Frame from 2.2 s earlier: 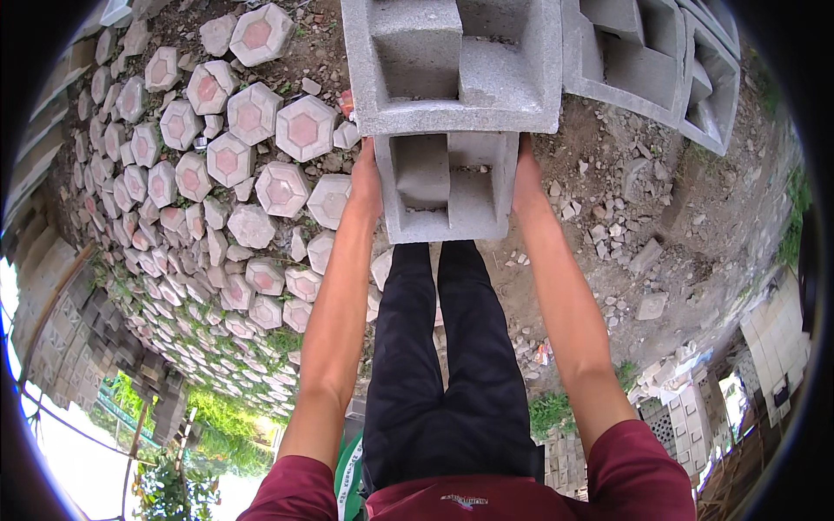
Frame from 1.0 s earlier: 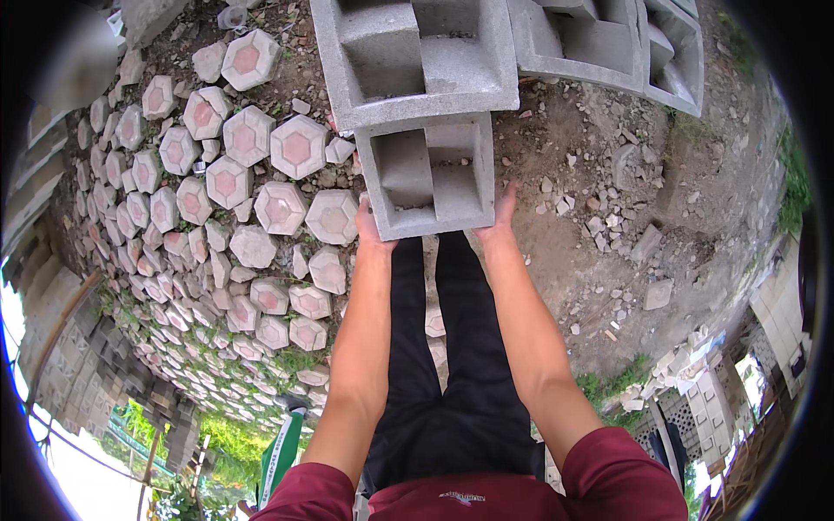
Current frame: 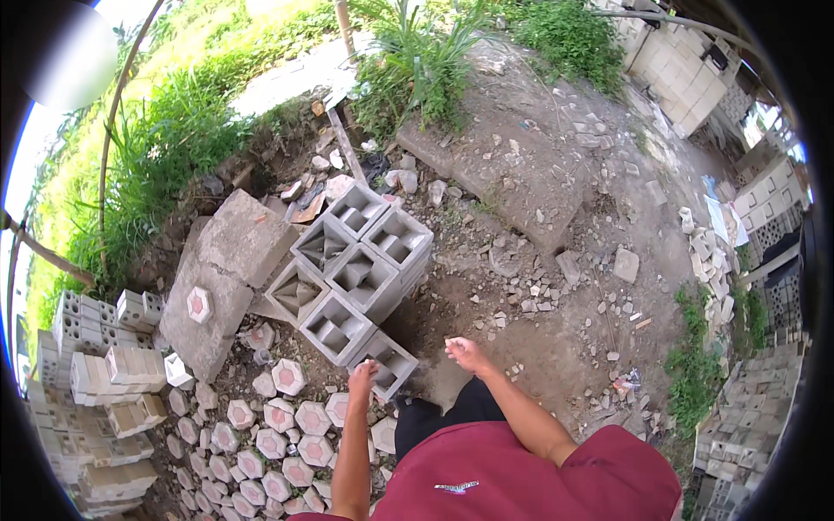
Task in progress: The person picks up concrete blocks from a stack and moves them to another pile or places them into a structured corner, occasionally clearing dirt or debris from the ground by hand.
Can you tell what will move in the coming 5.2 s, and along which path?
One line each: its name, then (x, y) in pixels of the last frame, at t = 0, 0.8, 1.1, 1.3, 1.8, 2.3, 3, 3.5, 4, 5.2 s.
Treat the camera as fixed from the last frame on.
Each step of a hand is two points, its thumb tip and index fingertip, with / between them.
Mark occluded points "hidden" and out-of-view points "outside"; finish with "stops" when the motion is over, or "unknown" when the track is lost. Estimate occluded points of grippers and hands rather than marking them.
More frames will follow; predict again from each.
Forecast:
left hand: (364, 362)/(372, 363) (581, 332)/(575, 337) (624, 346)/(615, 351) (648, 348)/(640, 352) (682, 385)/(674, 388) (690, 446)/(684, 448) (693, 499)/(690, 498) outside outside outside
right hand: (446, 341)/(444, 346) (613, 356)/(611, 356) (632, 382)/(628, 385) (651, 383)/(646, 389) (666, 414)/(659, 417) (683, 468)/(675, 473) (684, 512)/(676, 518) outside unknown

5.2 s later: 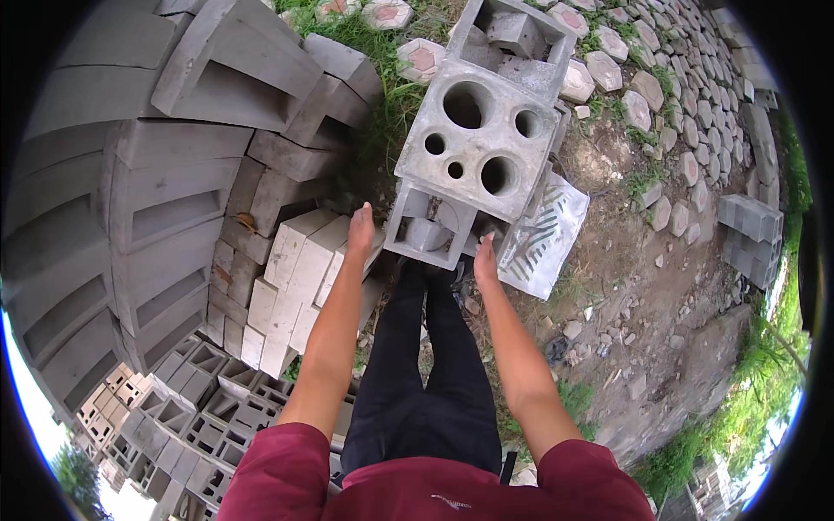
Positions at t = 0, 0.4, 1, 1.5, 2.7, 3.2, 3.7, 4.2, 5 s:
gray concrete block with curved wedge insert: (429, 224) (431, 230) (434, 273) (521, 412) (712, 410) (755, 371) (766, 340) (783, 301) (792, 264)
left hand: (367, 205)/(366, 211) (387, 195)/(397, 200) (391, 238)/(404, 243) (510, 352)/(517, 331) (743, 377)/(726, 375) (779, 341)/(764, 341) (783, 314)/(771, 317) (794, 278)/(785, 281) (797, 238)/(790, 243)
right hand: (487, 233)/(481, 234) (488, 215)/(467, 215) (503, 264)/(476, 259) (590, 426)/(568, 385) (709, 436)/(698, 411) (746, 403)/(740, 380) (763, 365)/(758, 346) (783, 321)/(776, 307) (793, 288)/(788, 273)

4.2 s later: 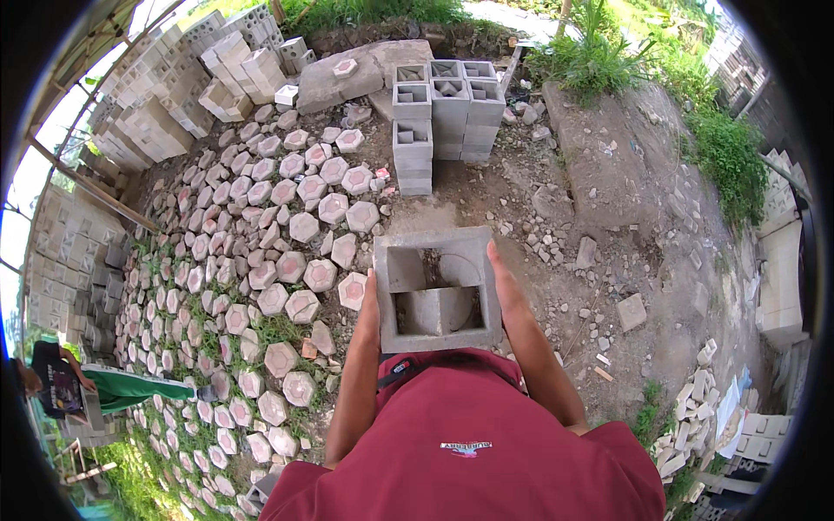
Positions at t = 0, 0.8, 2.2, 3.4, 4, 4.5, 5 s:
gray concrete block with curved wedge insert: (437, 289) (413, 134) (414, 145) (414, 146) (413, 155) stops
left hand: (372, 270)/(402, 270) (360, 126)/(382, 135) (387, 134)/(397, 143) (390, 138)/(398, 143) (387, 155)/(396, 158) stops
right hand: (496, 246)/(473, 256) (461, 101)/(441, 120) (439, 134)/(431, 141) (438, 131)/(429, 136) (448, 147)/(434, 158) (449, 153)/(434, 158) (441, 153)/(435, 159)

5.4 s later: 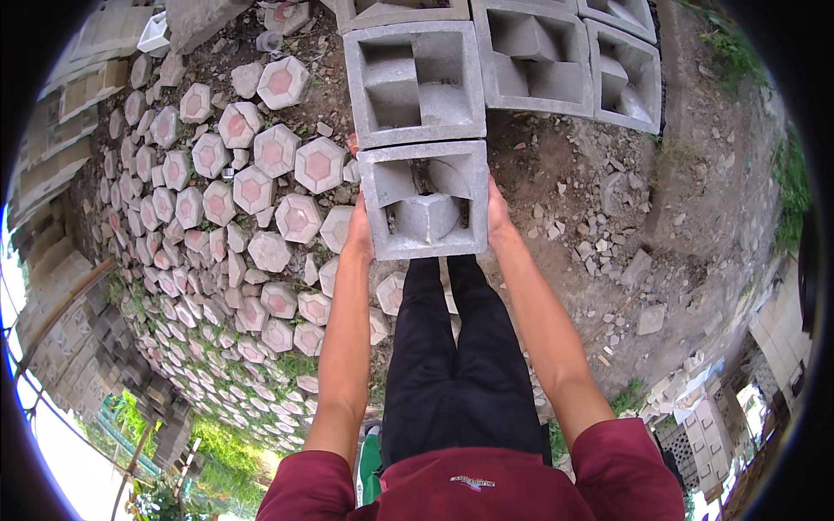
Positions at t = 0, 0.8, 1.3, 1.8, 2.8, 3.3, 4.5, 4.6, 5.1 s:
gray concrete block with curved wedge insert: (425, 199) (418, 278) stops
left hand: (366, 188)/(386, 183) (364, 200)/(366, 186) (620, 290)/(609, 267) (639, 429)/(634, 418) (597, 461)/(593, 455) (536, 497)/(532, 491) outside outside outside
right hand: (489, 166)/(463, 170) (535, 221)/(527, 208) (633, 381)/(632, 360) (603, 455)/(604, 445) (559, 477)/(552, 473) (511, 510)/(504, 506) outside outside outside

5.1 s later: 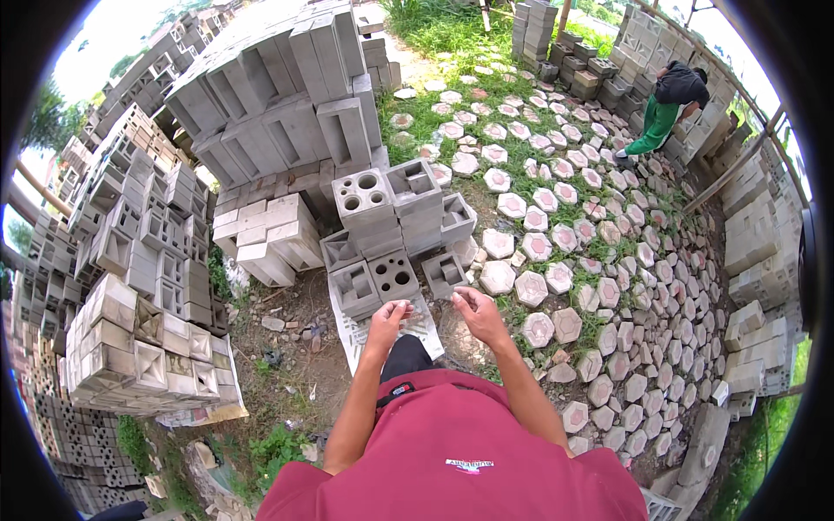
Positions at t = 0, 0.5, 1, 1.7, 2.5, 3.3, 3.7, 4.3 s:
darker gray concrete block with angular insert: (413, 184) (413, 184) (413, 184) (413, 184) (441, 191) (548, 274) (578, 358) (550, 486)
left hand: (403, 305)/(410, 305) (433, 226)/(439, 231) (414, 189)/(419, 193) (404, 227)/(416, 237) (442, 228)/(438, 223) (585, 319)/(564, 318) (617, 382)/(594, 385) (592, 483)/(570, 489)
right hand: (457, 299)/(456, 292) (489, 216)/(488, 215) (452, 169)/(451, 174) (400, 164)/(407, 172) (410, 172)/(416, 186) (485, 273)/(484, 291) (516, 385)/(510, 389) outside/(505, 515)

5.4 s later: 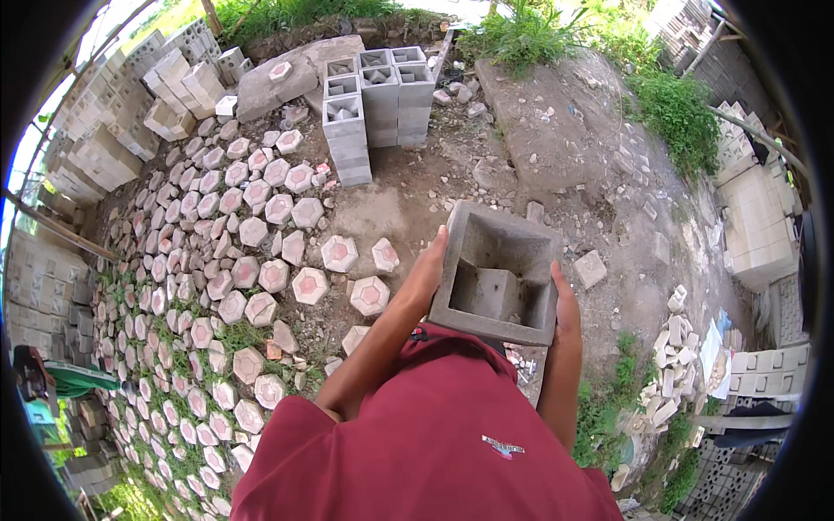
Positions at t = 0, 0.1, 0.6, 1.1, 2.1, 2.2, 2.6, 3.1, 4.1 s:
darker gray concrete block with angular insert: (496, 274) (503, 239) (495, 171) (443, 128) (396, 174) (395, 170) (389, 159) stops
left hand: (444, 227)/(467, 238) (455, 203)/(474, 213) (447, 163)/(461, 165) (419, 118)/(410, 129) (375, 189)/(377, 187) (374, 182)/(375, 181) (369, 168)/(371, 161) (370, 178)/(372, 178) (378, 175)/(375, 182)
right hand: (556, 262)/(534, 259) (559, 229)/(539, 228) (533, 144)/(512, 152) (463, 116)/(466, 125) (407, 168)/(410, 167) (406, 166)/(408, 165) (397, 155)/(400, 155) (399, 151)/(401, 157) (401, 149)/(399, 154)

